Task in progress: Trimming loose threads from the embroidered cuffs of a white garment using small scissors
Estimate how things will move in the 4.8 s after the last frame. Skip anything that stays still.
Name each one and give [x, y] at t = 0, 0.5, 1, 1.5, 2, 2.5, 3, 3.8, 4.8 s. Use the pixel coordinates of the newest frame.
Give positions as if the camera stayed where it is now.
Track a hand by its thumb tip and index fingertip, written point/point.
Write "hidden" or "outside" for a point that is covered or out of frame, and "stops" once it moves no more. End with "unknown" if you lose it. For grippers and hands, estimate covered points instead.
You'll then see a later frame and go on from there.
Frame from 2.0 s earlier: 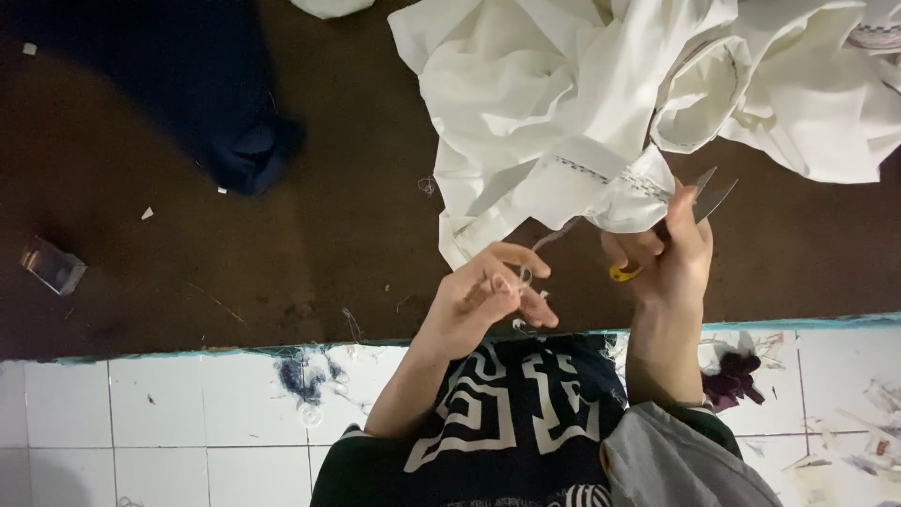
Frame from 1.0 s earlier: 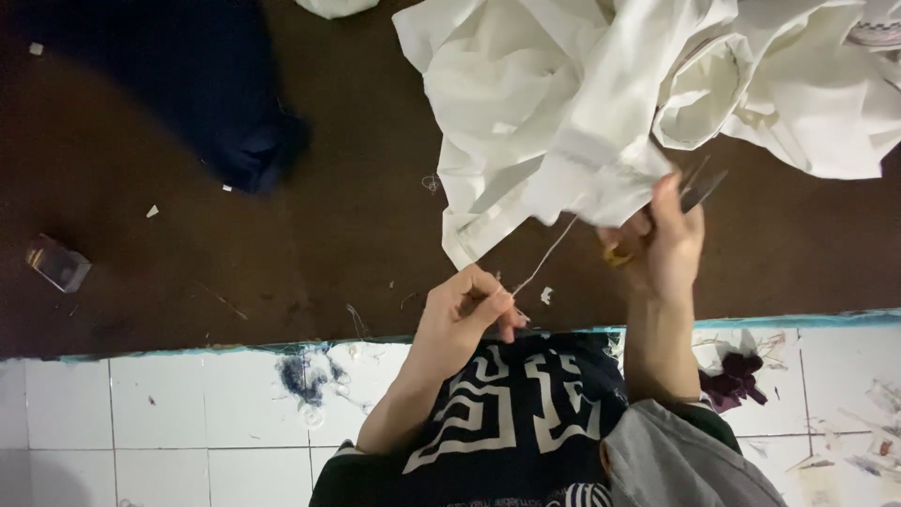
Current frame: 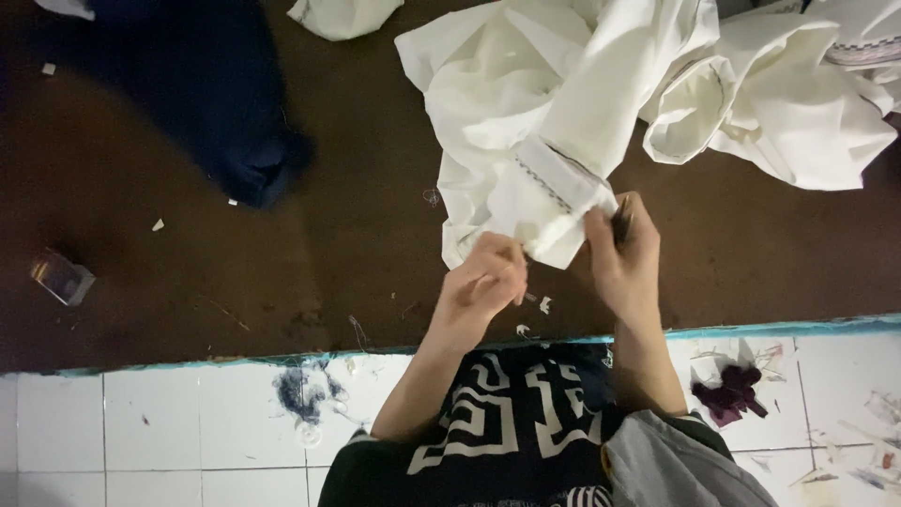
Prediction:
white garment with embroidered cuff: [552, 120] [559, 126] [558, 127] [553, 131] [555, 132] [557, 129] [557, 133] [544, 146] [549, 136]
small yellow-handled scissors: [619, 228] [654, 203] [632, 234] [629, 238] [619, 264] [650, 269] [565, 301] [637, 264] [638, 284]
loose white thread: [527, 281] [522, 286] [521, 274] [564, 304] hidden hidden hidden hidden hidden
left hand: [515, 283]/[521, 297] [470, 353]/[467, 367] [540, 357]/[530, 296] [606, 398]/[612, 377] [548, 303]/[543, 276] [540, 286]/[536, 282] [505, 241]/[491, 228] [517, 265]/[529, 278] [537, 268]/[545, 225]
right hand: [597, 209]/[597, 231] [635, 179]/[629, 202] [599, 223]/[597, 233] [596, 229]/[593, 235] [586, 262]/[587, 267] [614, 262]/[602, 263] [542, 305]/[543, 288] [607, 264]/[590, 263] [598, 280]/[590, 290]

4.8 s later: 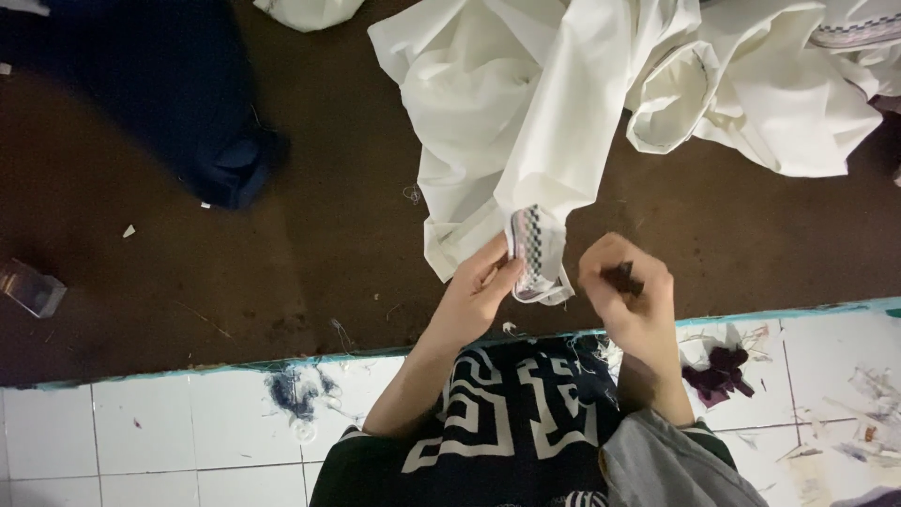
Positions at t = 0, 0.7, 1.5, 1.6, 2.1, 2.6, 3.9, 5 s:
small yellow-handled scissors: [622, 279] [581, 257] [624, 270] [637, 289] [587, 283] [585, 270] [598, 286] [623, 269]
left hand: [520, 264]/[528, 219] [531, 276]/[540, 225] [524, 270]/[515, 209] [517, 266]/[507, 205] [512, 263]/[492, 202] [528, 271]/[519, 239] [496, 242]/[502, 221] [524, 344]/[530, 338]
right hand: [582, 275]/[575, 286] [549, 241]/[558, 233] [585, 256]/[575, 270] [594, 291]/[593, 307] [547, 276]/[544, 275] [554, 269]/[529, 270] [594, 270]/[575, 239] [628, 240]/[615, 221]

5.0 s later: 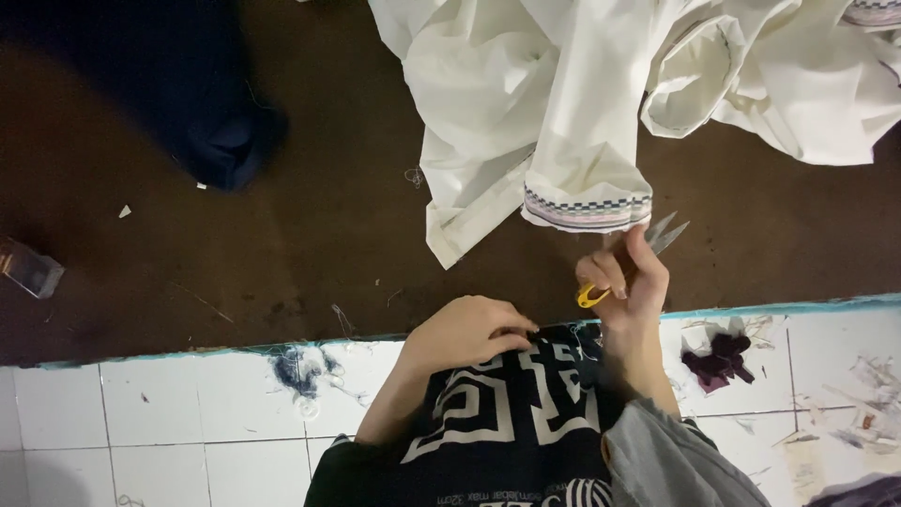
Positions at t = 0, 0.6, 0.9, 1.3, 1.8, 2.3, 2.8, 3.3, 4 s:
small yellow-handled scissors: [633, 261] [609, 278] [599, 280] [615, 281] [615, 265] [634, 247] [643, 270] [637, 265] [597, 280]
left hand: [528, 336]/[534, 328] [572, 266]/[589, 248] [566, 254]/[568, 248] [541, 248]/[546, 247] [548, 259]/[548, 260] [569, 338]/[561, 326] [530, 244]/[525, 216] [565, 279]/[553, 239] [532, 254]/[540, 257]
right hand: [640, 230]/[627, 209] [570, 265]/[575, 240] [557, 275]/[551, 249] [577, 292]/[591, 261] [586, 276]/[590, 253] [609, 229]/[604, 239] [645, 252]/[619, 240] [605, 265]/[591, 273] [568, 283]/[588, 263]

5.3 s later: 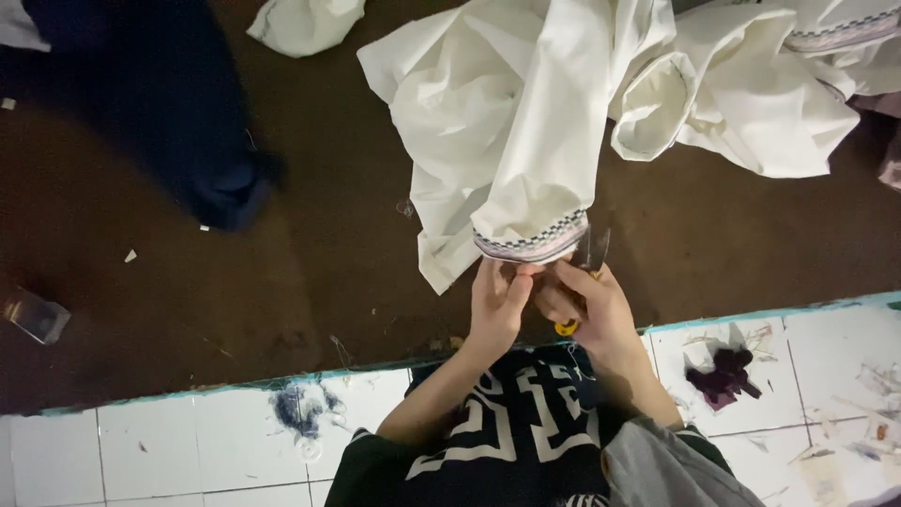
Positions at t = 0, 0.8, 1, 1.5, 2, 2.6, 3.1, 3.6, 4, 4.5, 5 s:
small yellow-handled scissors: [584, 282] [570, 286] [573, 282] [590, 302] [603, 300] [594, 308] [593, 310] [592, 313] [588, 318] [593, 310] [602, 313]
left hand: [536, 270]/[533, 234] [512, 247]/[502, 213] [524, 252]/[521, 222] [511, 260]/[535, 246] [545, 281]/[554, 286] [549, 279]/[562, 283] [551, 285]/[553, 304] [544, 277]/[545, 305] [548, 288]/[543, 307] [544, 288]/[552, 292] [538, 303]/[557, 277]
right hand: [556, 266]/[553, 275] [546, 291]/[568, 258] [551, 289]/[576, 247] [563, 305]/[568, 292] [576, 305]/[586, 289] [589, 322]/[599, 300] [573, 318]/[586, 294] [574, 325]/[581, 303] [576, 323]/[577, 309] [578, 319]/[586, 303] [576, 316]/[579, 290]

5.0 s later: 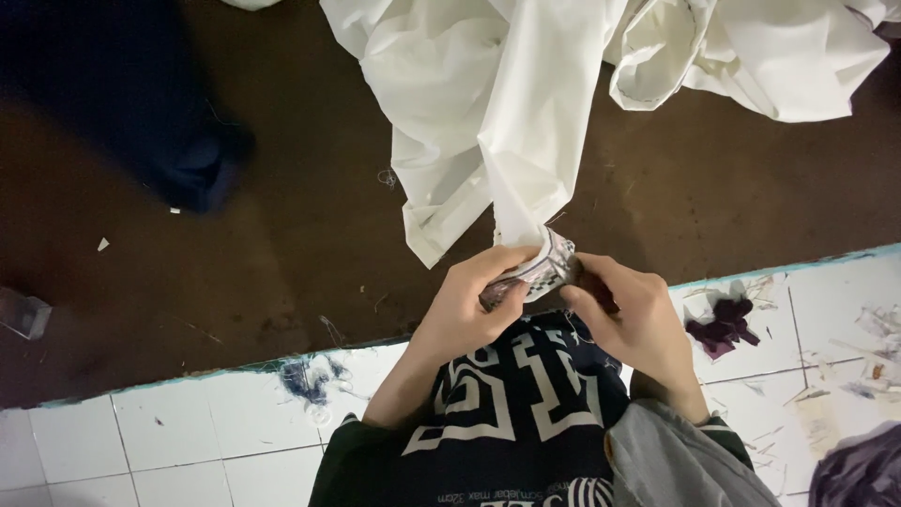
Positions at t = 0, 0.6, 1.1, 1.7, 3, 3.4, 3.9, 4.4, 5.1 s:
small yellow-handled scissors: [593, 287] [566, 255] [573, 260] [563, 246] [551, 246] [561, 246] [583, 301] [558, 281] [572, 302]
left hand: [524, 283]/[543, 254] [539, 293]/[547, 247] [539, 300]/[543, 246] [540, 301]/[545, 246] [532, 301]/[539, 247] [529, 305]/[536, 253] [533, 303]/[534, 241] [520, 282]/[524, 249] [513, 299]/[516, 295]
right hand: [566, 292]/[569, 264] [564, 265]/[559, 242] [564, 261]/[561, 241] [569, 256]/[556, 244] [563, 248]/[566, 300] [576, 246]/[585, 308] [548, 301]/[554, 258] [539, 283]/[528, 276] [538, 305]/[532, 325]

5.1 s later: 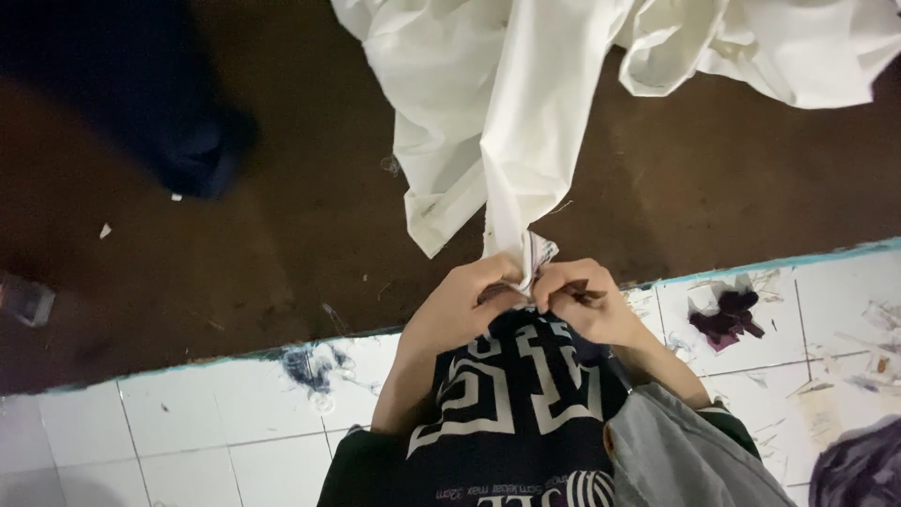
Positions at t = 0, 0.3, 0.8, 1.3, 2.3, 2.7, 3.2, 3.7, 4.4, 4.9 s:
small yellow-handled scissors: [581, 293] [602, 290] [635, 284] [593, 268] [607, 291] [599, 279] [591, 271] [582, 272] [594, 276] [615, 281]
left hand: [521, 290]/[524, 285] [481, 266]/[482, 258] [508, 261]/[513, 192] [508, 216]/[517, 178] [531, 254]/[512, 190] [508, 250]/[480, 179] [517, 251]/[488, 183] [517, 252]/[493, 186] [516, 248]/[505, 195] [555, 279]/[545, 277]
right hand: [546, 295]/[540, 315] [652, 351]/[650, 365] [590, 280]/[585, 252] [555, 265]/[554, 250] [581, 258]/[575, 262] [568, 294]/[589, 261] [564, 282]/[590, 263] [562, 287]/[583, 267] [576, 278]/[580, 269] [581, 268]/[586, 256]

